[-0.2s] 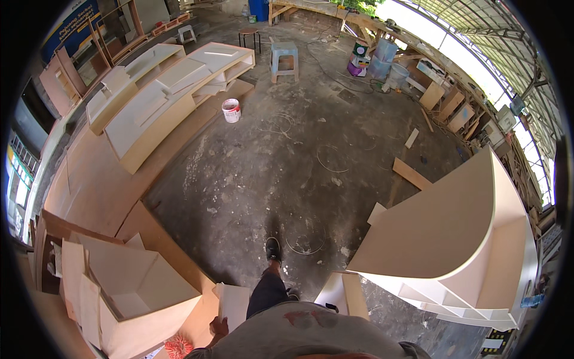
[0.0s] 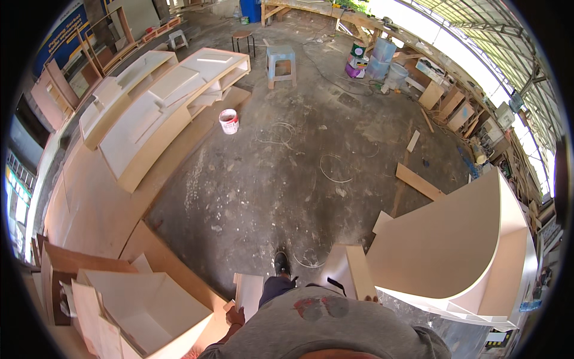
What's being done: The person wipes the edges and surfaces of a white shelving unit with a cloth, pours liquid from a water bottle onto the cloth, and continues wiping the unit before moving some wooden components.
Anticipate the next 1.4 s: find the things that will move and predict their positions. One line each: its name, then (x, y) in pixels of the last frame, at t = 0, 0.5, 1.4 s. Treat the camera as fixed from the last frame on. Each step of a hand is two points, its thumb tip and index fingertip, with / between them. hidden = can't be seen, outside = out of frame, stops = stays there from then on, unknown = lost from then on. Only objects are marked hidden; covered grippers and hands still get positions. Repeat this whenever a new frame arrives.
small white wooden panel: (249, 294) (241, 220) (272, 129)
white wooden box component with tan edge: (348, 271) (339, 198) (351, 128)
left hand: (243, 308)/(237, 310) (237, 233)/(231, 235) (267, 134)/(262, 138)
right hand: (357, 310)/(367, 297) (349, 248)/(359, 229) (353, 148)/(363, 143)

